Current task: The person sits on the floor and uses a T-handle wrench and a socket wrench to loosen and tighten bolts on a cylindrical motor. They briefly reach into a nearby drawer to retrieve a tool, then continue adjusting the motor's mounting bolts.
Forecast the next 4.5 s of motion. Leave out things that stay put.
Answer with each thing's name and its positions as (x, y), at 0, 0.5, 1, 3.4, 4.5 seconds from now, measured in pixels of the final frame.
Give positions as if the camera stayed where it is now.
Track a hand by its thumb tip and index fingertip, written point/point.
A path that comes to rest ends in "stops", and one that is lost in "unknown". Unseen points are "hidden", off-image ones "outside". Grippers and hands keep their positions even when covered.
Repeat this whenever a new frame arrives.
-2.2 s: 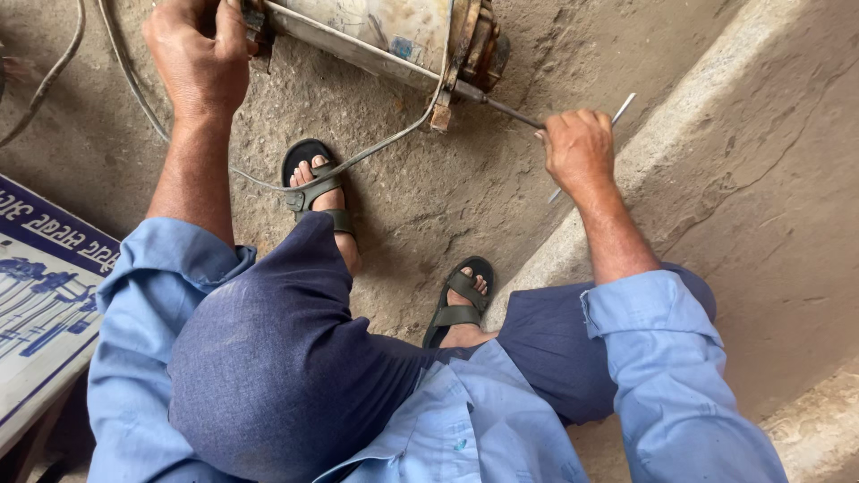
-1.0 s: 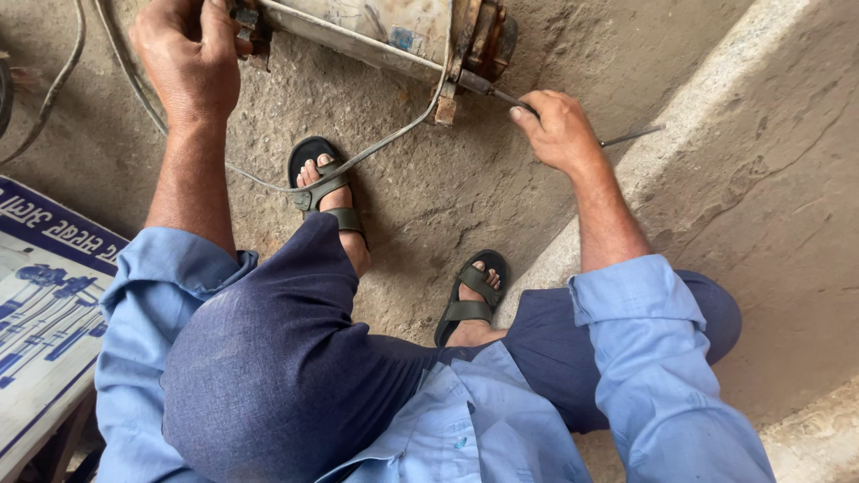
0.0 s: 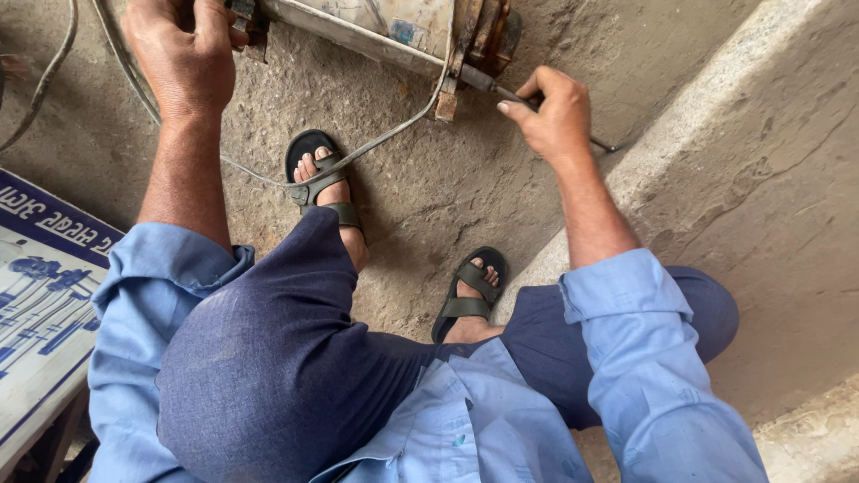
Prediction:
large T-handle socket wrench with dark shaft: (540, 110) (538, 112) (541, 107) (739, 270) (478, 156)
left hand: outside outside outside outside/(158, 6) (380, 196)/(394, 173)
right hand: (506, 100)/(524, 96) (502, 98)/(501, 102) (501, 95)/(517, 87) (729, 288)/(747, 291) (475, 170)/(492, 137)

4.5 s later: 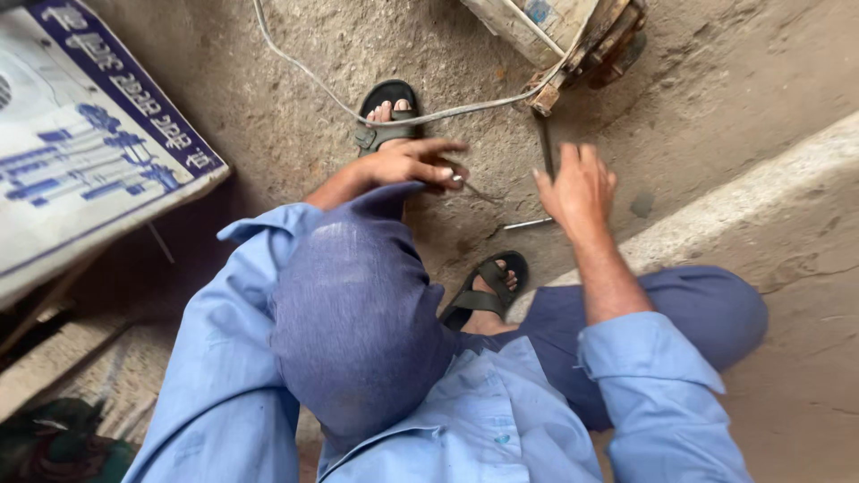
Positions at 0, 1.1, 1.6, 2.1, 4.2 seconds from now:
large T-handle socket wrench with dark shaft: (548, 164) (489, 207) stops
small open-ended spanner: (474, 190) (494, 144) stops
left hand: (444, 170)/(463, 153) (323, 243)/(333, 242) (112, 202)/(102, 198) (102, 157)/(30, 136) outside
right hand: (537, 177)/(565, 151) (555, 12)/outside outside outside unknown

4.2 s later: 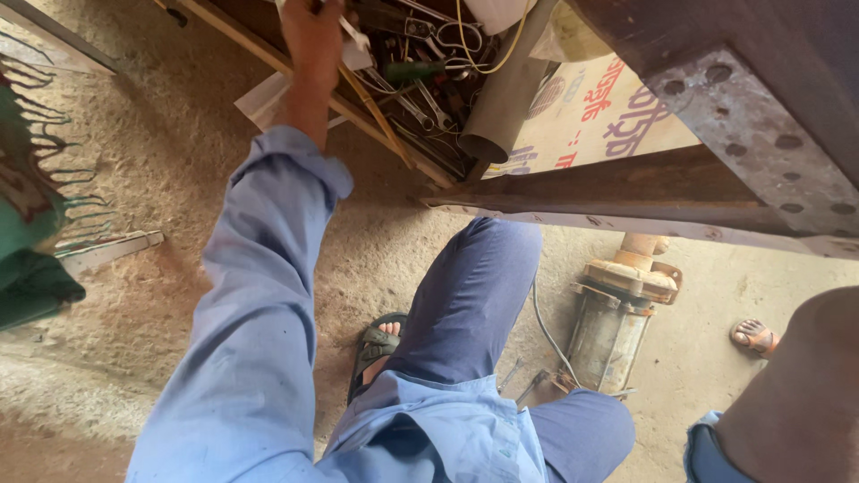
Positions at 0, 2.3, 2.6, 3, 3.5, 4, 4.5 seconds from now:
slim silver T-handle socket wrench: hidden hidden (415, 264) (583, 356) (585, 372) (599, 463) (585, 443)
shiny open-ended spanner: hidden hidden hidden hidden (601, 374) (525, 365) hidden
left hand: outside outside (483, 264)/(477, 275) (598, 344)/(592, 353) (615, 376)/(605, 394) (531, 370)/(529, 366) (664, 338)/(650, 333)

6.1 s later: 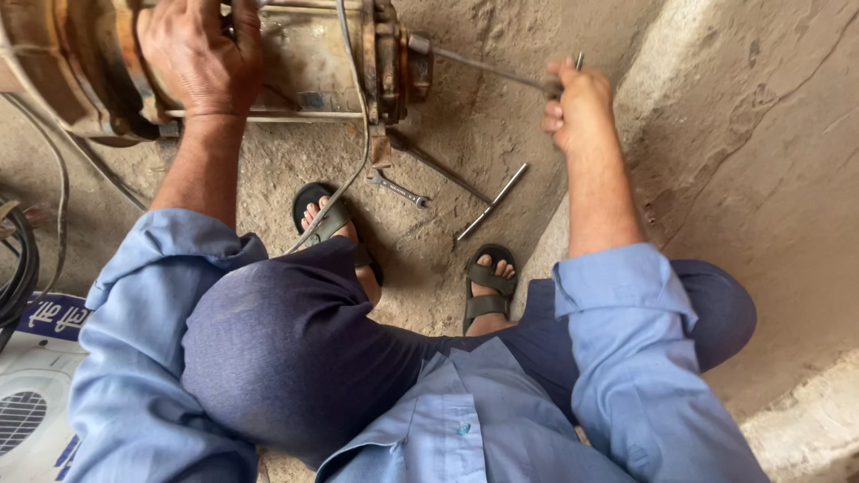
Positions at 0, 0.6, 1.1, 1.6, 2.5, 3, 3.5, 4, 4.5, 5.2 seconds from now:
slim silver T-handle socket wrench: (493, 70) (496, 46) hidden hidden (487, 40) (496, 42) (483, 34) (490, 39) (491, 38) (493, 30)
shiny open-ended spanner: (231, 19) (262, 9) (401, 84) (498, 135) (515, 151) stops
left hand: (233, 0)/(229, 0) (228, 5)/(229, 4) outside/(220, 1) (500, 129)/(483, 129) (496, 27)/(492, 34) (521, 50)/(508, 39) (491, 30)/outside (526, 40)/(514, 28) (526, 47)/(517, 32) (525, 35)/(516, 25)
right hand: (569, 55)/(551, 66) outside/(566, 18) unknown

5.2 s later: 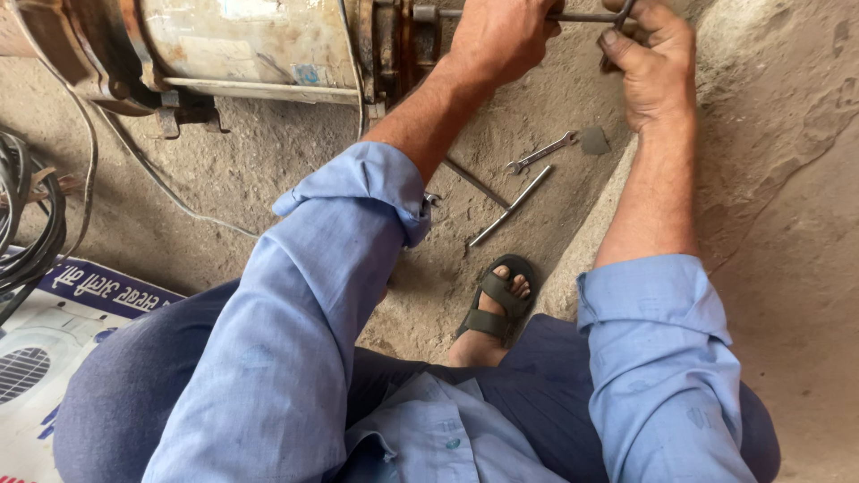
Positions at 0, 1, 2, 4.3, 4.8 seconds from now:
slim silver T-handle socket wrench: (521, 16) (520, 18) (530, 15) (571, 8) (507, 77)
right hand: (597, 24)/(603, 3) outside/(611, 21) outside (584, 19)/(588, 15) (523, 102)/(522, 95)

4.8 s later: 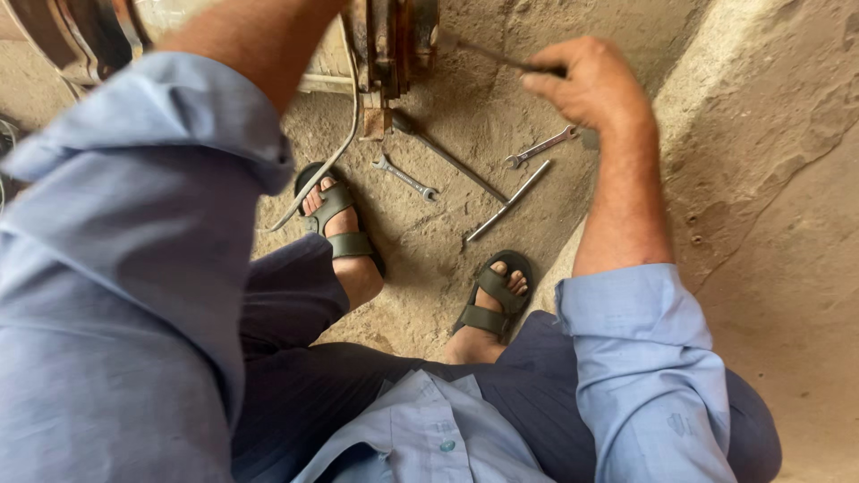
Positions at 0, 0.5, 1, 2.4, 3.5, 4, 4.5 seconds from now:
slim silver T-handle socket wrench: (513, 62) (493, 95) (503, 104) (499, 113) (499, 104) stops
right hand: (529, 88)/(528, 81) (500, 116)/(508, 103) (576, 68)/(592, 57) (627, 64)/(582, 70) (606, 67)/(580, 108) (581, 88)/(570, 68) (568, 98)/(559, 72)

